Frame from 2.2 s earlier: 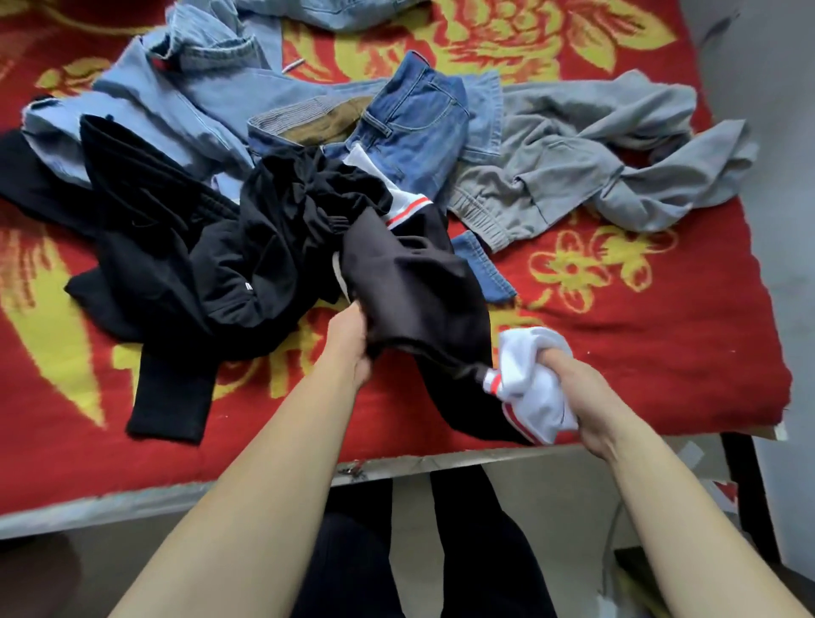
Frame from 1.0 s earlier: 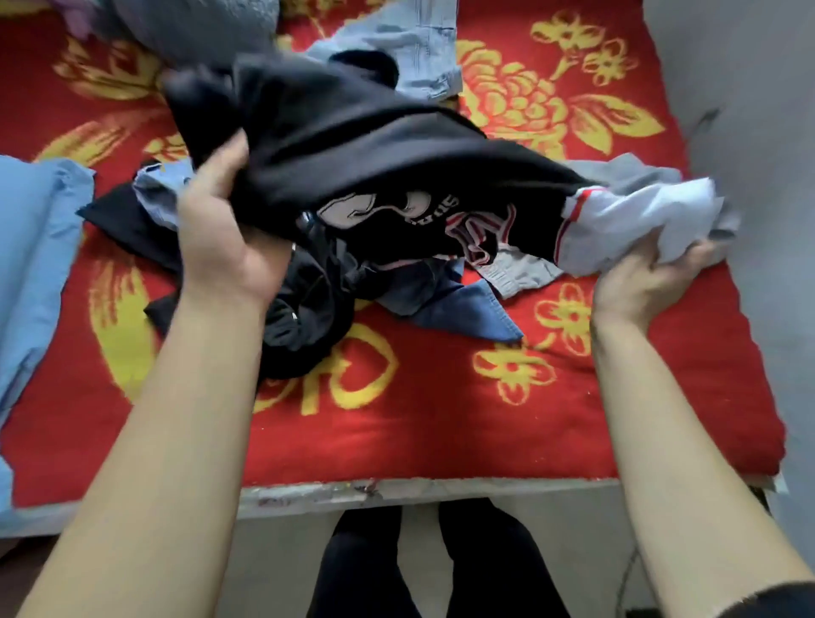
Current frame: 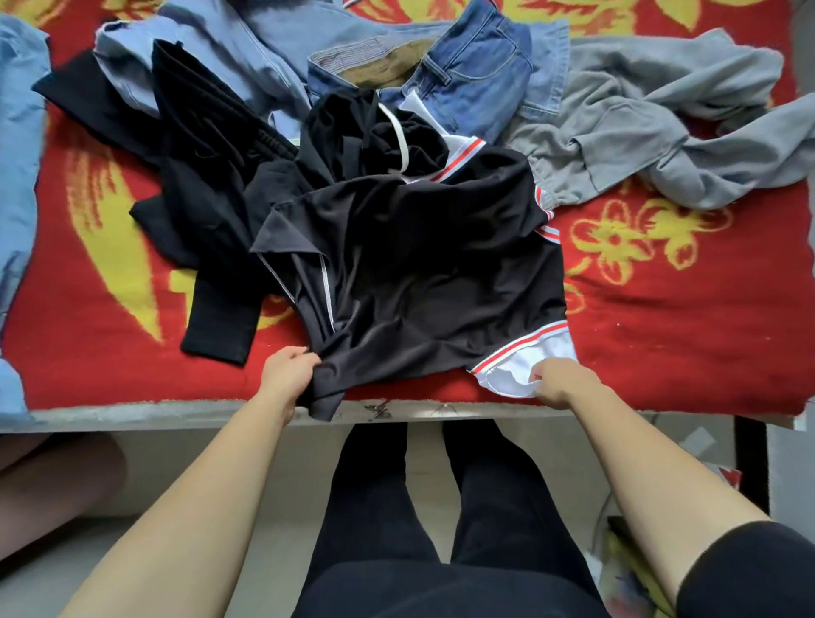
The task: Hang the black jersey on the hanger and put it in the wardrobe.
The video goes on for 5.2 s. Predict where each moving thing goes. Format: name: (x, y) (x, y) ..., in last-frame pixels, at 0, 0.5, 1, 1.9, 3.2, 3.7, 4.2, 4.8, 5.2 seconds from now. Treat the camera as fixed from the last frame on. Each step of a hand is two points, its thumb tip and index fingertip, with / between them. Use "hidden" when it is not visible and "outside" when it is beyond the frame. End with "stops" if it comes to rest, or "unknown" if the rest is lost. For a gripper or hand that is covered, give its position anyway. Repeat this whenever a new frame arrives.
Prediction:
black jersey with white sleeves: (420, 274) (442, 272) (448, 284) (429, 279) outside hidden hidden hidden hidden
left hand: (320, 358)/(318, 350) (391, 298)/(378, 250) (385, 282)/(383, 286) (469, 316)/(465, 322) unknown
right hand: (545, 388)/(529, 380) (533, 299)/(526, 306) (516, 291)/(527, 282) (555, 287)/(553, 241) unknown

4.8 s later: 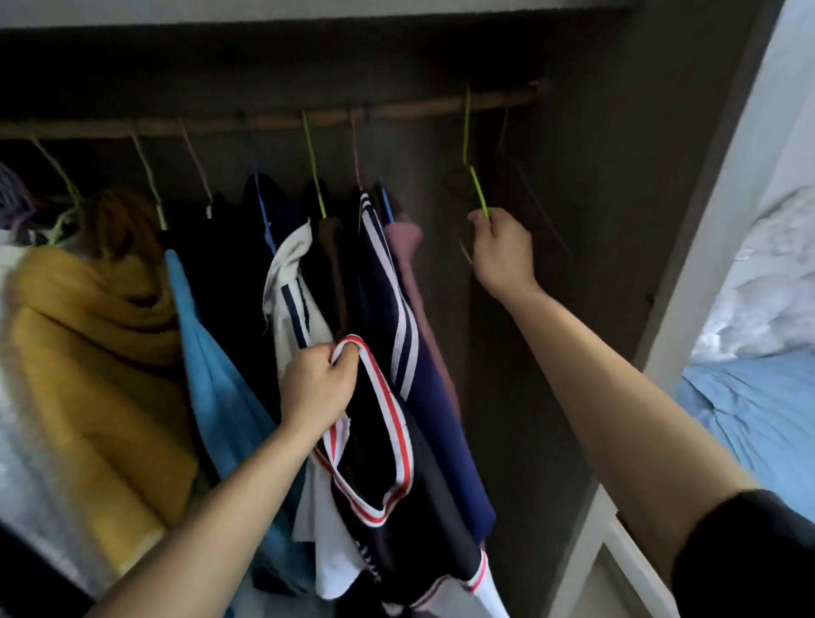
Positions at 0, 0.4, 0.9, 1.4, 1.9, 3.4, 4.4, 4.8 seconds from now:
black jersey with white sleeves: (395, 516) (361, 539) (391, 611) outside outside outside outside outside
green wire hanger: (475, 185) (454, 193) (539, 484) outside outside (610, 531) (715, 420) (669, 368)
left hand: (349, 342)/(335, 380) (353, 375)/(331, 404) (406, 434)/(388, 465) (553, 519)/(543, 524) (632, 574)/(632, 561) (545, 479)/(511, 475) (575, 416)/(579, 406) (429, 387)/(425, 360)
right hand: (480, 214)/(470, 218) (455, 233)/(449, 247) (561, 462)/(531, 467) outside outside outside outside (768, 451)/(760, 461)

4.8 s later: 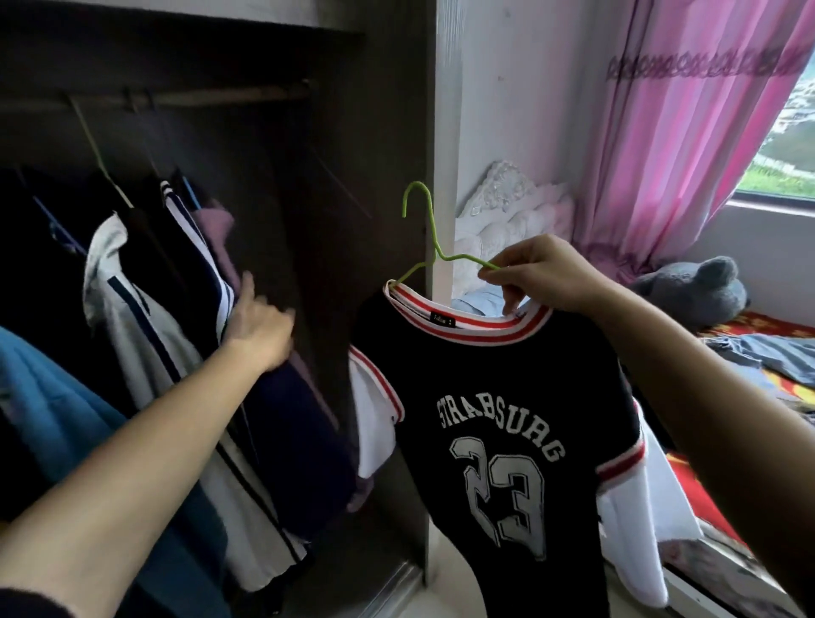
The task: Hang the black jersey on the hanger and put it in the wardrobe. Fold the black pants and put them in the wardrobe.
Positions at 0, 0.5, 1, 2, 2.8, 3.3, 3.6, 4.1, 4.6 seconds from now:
black jersey with white sleeves: (497, 446) (350, 358) (311, 287) (338, 348) hidden hidden hidden hidden hidden
green wire hanger: (439, 255) (308, 193) (241, 139) hidden hidden hidden hidden hidden hidden
black pants with white drawstring: (708, 417) (708, 417) (708, 417) (708, 417) (708, 417) (708, 417) (708, 417) (723, 448) (776, 497)
left hand: (293, 336)/(281, 319) (209, 324)/(206, 294) (195, 261)/(145, 215) (494, 306)/(489, 272) outside (768, 411)/(756, 381) (723, 416)/(704, 391) (709, 428)/(694, 424) (730, 451)/(722, 463)
right hand: (485, 276)/(484, 284) (340, 213)/(337, 230) (256, 164)/(243, 168) (588, 328)/(600, 292) outside outside (798, 446)/outside (799, 499)/(803, 512) outside

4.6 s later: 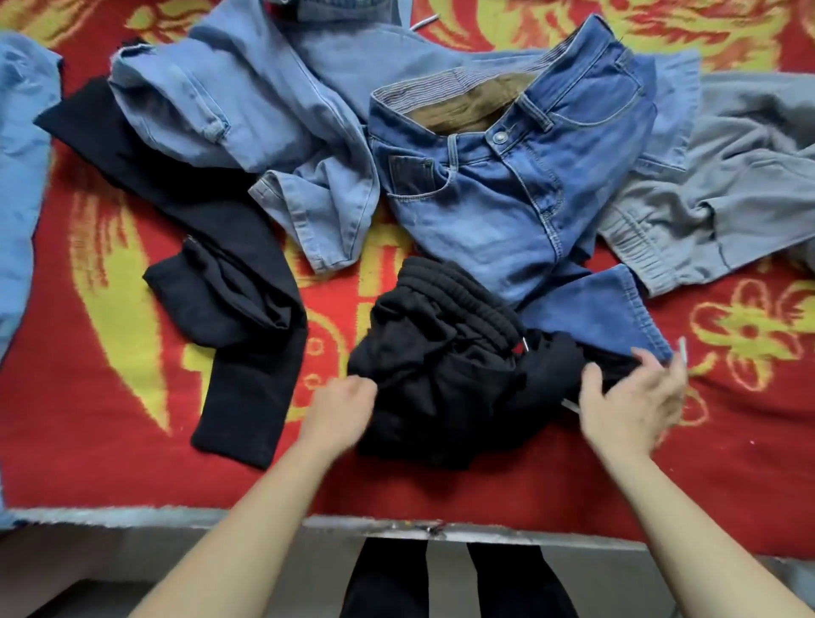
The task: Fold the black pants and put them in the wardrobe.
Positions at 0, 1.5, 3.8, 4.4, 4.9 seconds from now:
black pants with white drawstring: (458, 376) (454, 436) (754, 345) (761, 370) (743, 363)
dark blue jeans: (516, 172) (516, 172) (524, 239) (519, 233) (519, 233)
grey pants: (726, 185) (726, 185) (530, 22) (489, 58) (489, 58)
left hand: (363, 385)/(363, 403) (422, 367)/(438, 353) (562, 133)/(543, 62) (674, 365)/(667, 351) (577, 372)/(567, 358)
right hand: (593, 370)/(633, 357) (590, 442)/(588, 389) (804, 382)/(812, 325) (723, 360)/(792, 338) outside

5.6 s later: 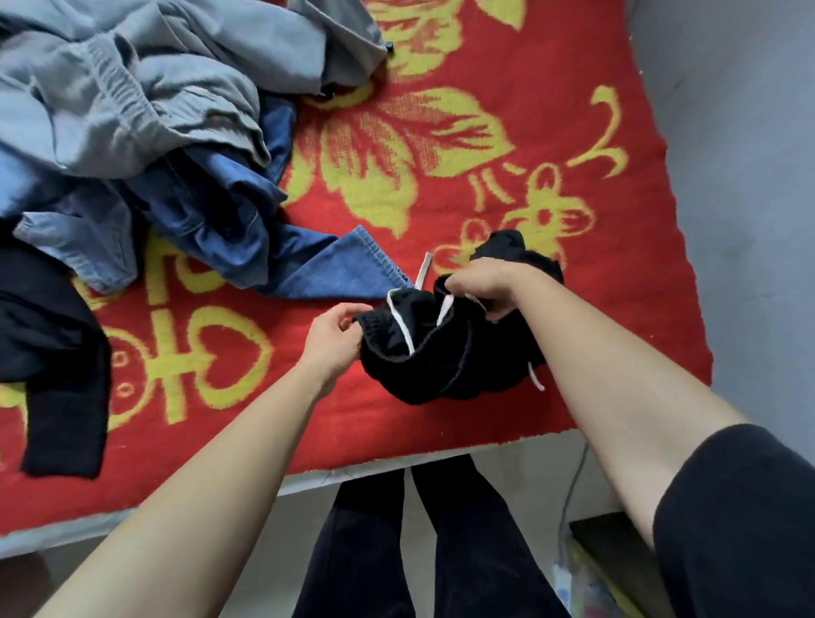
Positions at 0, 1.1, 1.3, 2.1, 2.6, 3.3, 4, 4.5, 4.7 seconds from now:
black pants with white drawstring: (458, 331) hidden hidden hidden hidden (495, 251) (463, 376) (398, 385) (379, 389)

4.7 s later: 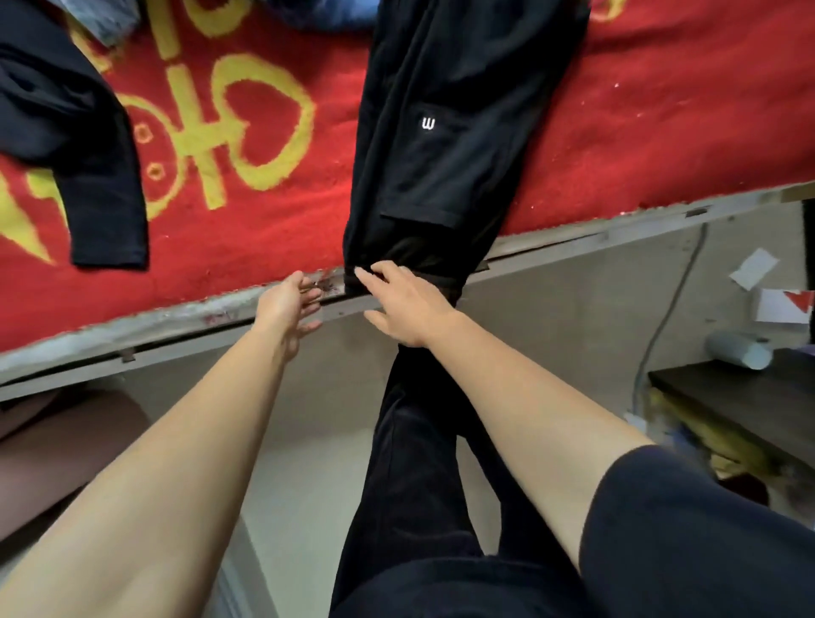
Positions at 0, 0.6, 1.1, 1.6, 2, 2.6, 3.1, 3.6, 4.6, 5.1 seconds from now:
black pants with white drawstring: (452, 134) (458, 68) outside outside outside outside outside outside (452, 102) outside
left hand: (302, 275)/(317, 284) (399, 103)/(394, 105) outside outside outside outside outside outside (391, 266)/(389, 275) (380, 34)/(357, 46)
right hand: (369, 310)/(366, 269) (498, 108)/(498, 87) outside outside outside outside outside outside (474, 274)/(478, 288) (580, 12)/(568, 31)

